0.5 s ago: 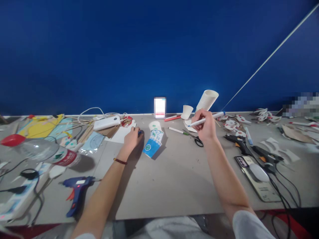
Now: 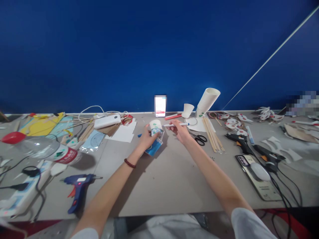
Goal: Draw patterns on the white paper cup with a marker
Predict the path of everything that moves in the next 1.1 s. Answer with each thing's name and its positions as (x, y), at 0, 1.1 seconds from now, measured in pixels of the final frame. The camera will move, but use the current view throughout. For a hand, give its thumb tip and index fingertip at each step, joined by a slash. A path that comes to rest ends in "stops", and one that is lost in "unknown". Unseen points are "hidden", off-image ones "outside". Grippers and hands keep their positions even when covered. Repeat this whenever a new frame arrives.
left hand: (159, 132)/(149, 125) (159, 134)/(158, 127)
right hand: (171, 119)/(171, 125) (165, 126)/(167, 126)

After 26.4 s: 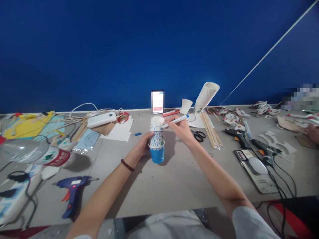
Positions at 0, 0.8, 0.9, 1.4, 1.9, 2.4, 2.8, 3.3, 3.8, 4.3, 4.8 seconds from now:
left hand: (155, 132)/(161, 133) (154, 133)/(161, 133) (154, 133)/(161, 133) (153, 133)/(160, 133) (152, 133)/(159, 132) (148, 127)/(159, 131) (150, 127)/(159, 129) (153, 128)/(161, 129) stops

